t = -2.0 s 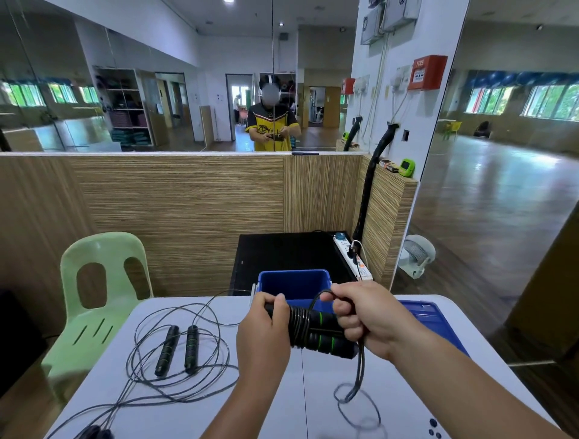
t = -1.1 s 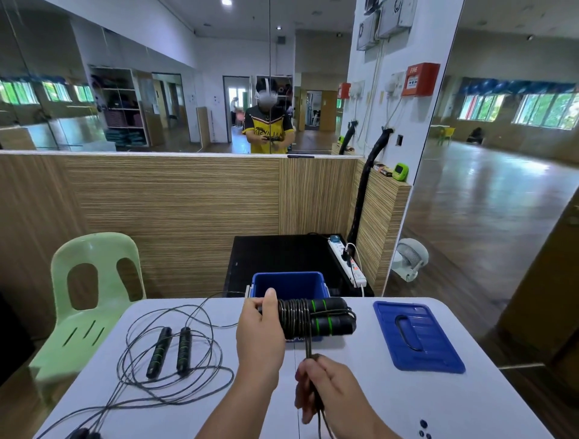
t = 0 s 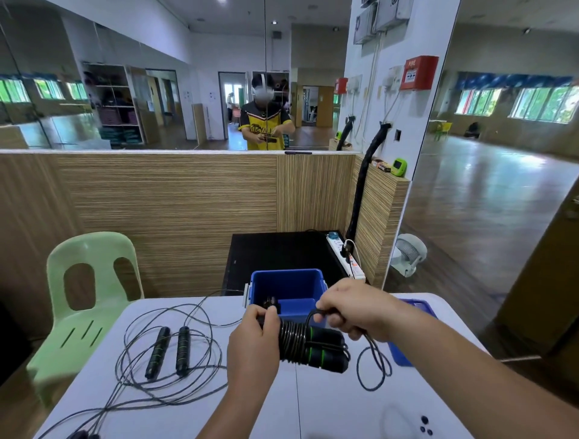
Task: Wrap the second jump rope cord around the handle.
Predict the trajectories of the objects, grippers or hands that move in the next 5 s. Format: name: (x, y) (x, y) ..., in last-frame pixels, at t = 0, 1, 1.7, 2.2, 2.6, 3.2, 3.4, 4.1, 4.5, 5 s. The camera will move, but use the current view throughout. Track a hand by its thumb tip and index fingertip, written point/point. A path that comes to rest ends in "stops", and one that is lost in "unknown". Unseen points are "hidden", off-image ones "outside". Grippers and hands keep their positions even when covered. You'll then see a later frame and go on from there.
black jump rope with green-striped handles: (302, 343) (295, 318) (309, 344) (305, 343) (312, 342) (314, 354) (313, 352) (295, 337) (305, 335) (310, 338)
left hand: (270, 305)/(275, 324) (254, 296)/(263, 317) (276, 315)/(278, 329) (268, 312)/(277, 327) (314, 361)/(317, 319) (295, 385)/(332, 343) (297, 379)/(331, 340) (288, 363)/(301, 339) (299, 356)/(326, 309) (309, 363)/(327, 308)
right hand: (319, 304)/(318, 319) (305, 347)/(315, 384) (333, 352)/(337, 351) (326, 307)/(331, 325) (332, 305)/(337, 324) (322, 317)/(337, 333) (317, 314)/(342, 325) (316, 334)/(314, 354) (323, 355)/(321, 378) (330, 376)/(326, 395)

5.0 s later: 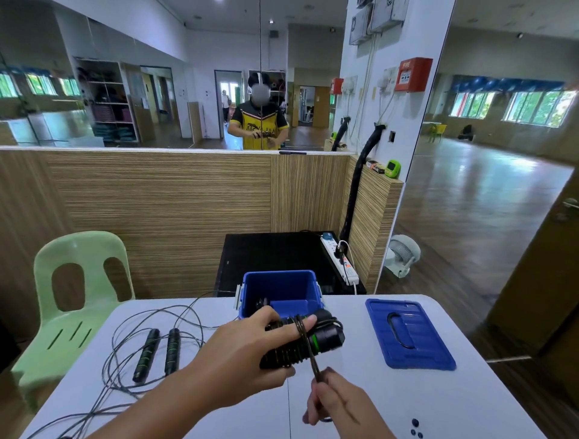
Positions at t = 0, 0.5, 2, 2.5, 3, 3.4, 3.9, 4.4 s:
black jump rope with green-striped handles: (299, 342) (313, 357) (296, 374) (299, 371) stops
left hand: (297, 368)/(316, 312) (308, 395)/(335, 326) (292, 435)/(311, 377) outside/(315, 381) (309, 437)/(321, 362) outside/(311, 365) (305, 433)/(319, 356) (297, 412)/(314, 356)
right hand: (319, 381)/(314, 400) (328, 381)/(319, 385) (311, 381)/(316, 369) (305, 377)/(320, 363) (317, 366)/(330, 370) (316, 362)/(323, 365) (317, 359)/(311, 352) (313, 358)/(307, 355)

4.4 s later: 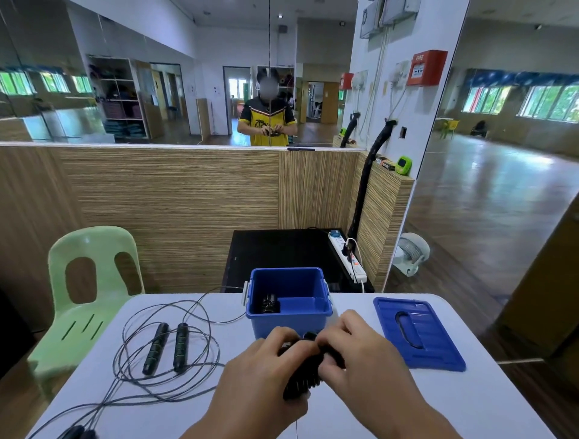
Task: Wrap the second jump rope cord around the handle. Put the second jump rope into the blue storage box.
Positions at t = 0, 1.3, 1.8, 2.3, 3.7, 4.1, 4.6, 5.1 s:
black jump rope with green-striped handles: (308, 366) (316, 334) (309, 340) (315, 334) (315, 322) (301, 299) (294, 291) (294, 290)
left hand: (305, 410)/(322, 354) (300, 367)/(308, 316) (322, 372)/(316, 311) (328, 351)/(292, 277) (289, 311)/(296, 308) (245, 297)/(246, 303) (255, 302)/(246, 323) (252, 314)/(243, 322)
right hand: (321, 357)/(315, 353) (297, 361)/(286, 340) (310, 349)/(293, 325) (321, 364)/(326, 369) (321, 331)/(311, 323) (310, 310)/(304, 300) (302, 301)/(297, 294) (300, 297)/(295, 296)

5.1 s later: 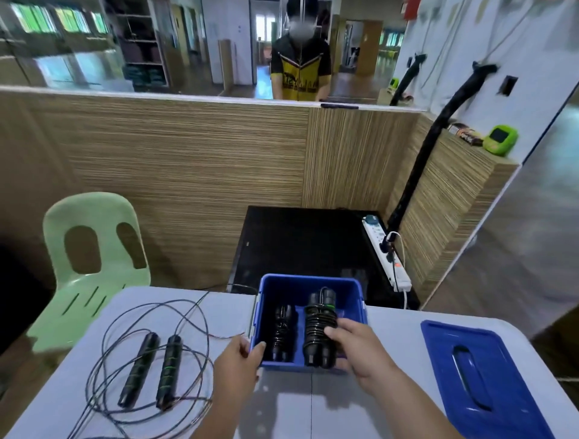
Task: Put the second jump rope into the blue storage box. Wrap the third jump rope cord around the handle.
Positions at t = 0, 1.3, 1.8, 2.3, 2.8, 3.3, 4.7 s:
black jump rope with green-striped handles: (320, 329) (305, 337) (309, 331) stops
left hand: (259, 347)/(246, 362) (262, 358)/(244, 370) (261, 352)/(246, 367) (265, 336)/(251, 355) (263, 340)/(259, 358) (220, 394)/(213, 403) outside
right hand: (328, 334)/(320, 331) (308, 338)/(315, 330) (320, 333)/(331, 332) (342, 370)/(349, 360) (343, 355)/(349, 351) (288, 384)/(290, 384) outside

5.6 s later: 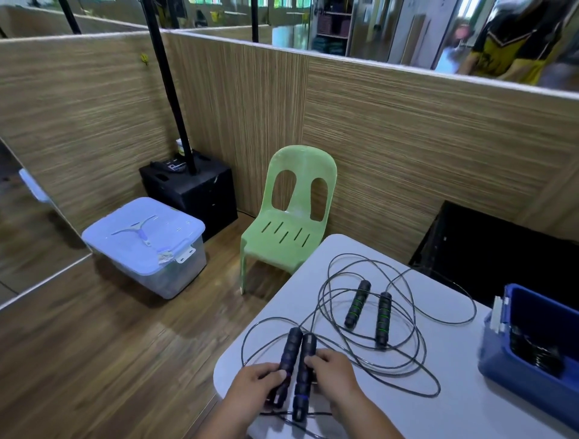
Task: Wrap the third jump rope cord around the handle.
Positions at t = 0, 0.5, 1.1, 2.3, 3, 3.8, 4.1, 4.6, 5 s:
black jump rope with blue-striped handles: (295, 371) (305, 376) (398, 393) hidden hidden hidden hidden hidden hidden
left hand: (284, 377)/(292, 377) (303, 393)/(307, 375) (385, 430)/(394, 403) outside unknown
right hand: (305, 365)/(302, 372) (310, 344)/(302, 359) (401, 339)/(374, 354) outside unknown

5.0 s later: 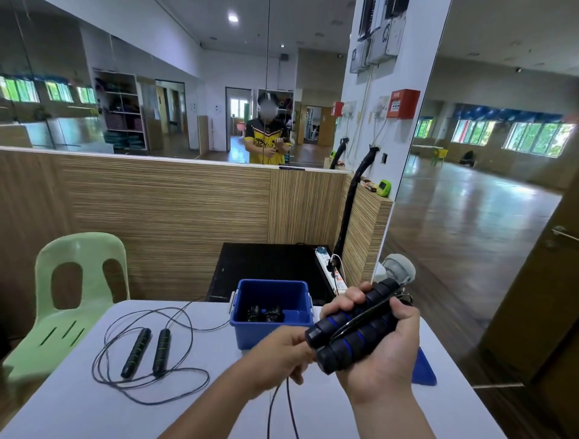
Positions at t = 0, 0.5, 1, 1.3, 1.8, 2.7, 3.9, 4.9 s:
black jump rope with blue-striped handles: (356, 327) (352, 340) (353, 326) (360, 314) (346, 312) (318, 337) (339, 322) (337, 308)
left hand: (325, 356)/(324, 363) (319, 311)/(308, 324) (309, 307)/(315, 322) (319, 318)/(326, 324) (319, 334)/(318, 359) (293, 343)/(289, 351) (305, 307)/(309, 321) (322, 318)/(303, 308)
right hand: (383, 294)/(363, 284) (354, 303)/(345, 301) (361, 295)/(348, 300) (369, 286)/(356, 292) (369, 284)/(352, 286) (346, 291)/(318, 293) (335, 298)/(324, 297) (349, 282)/(334, 278)

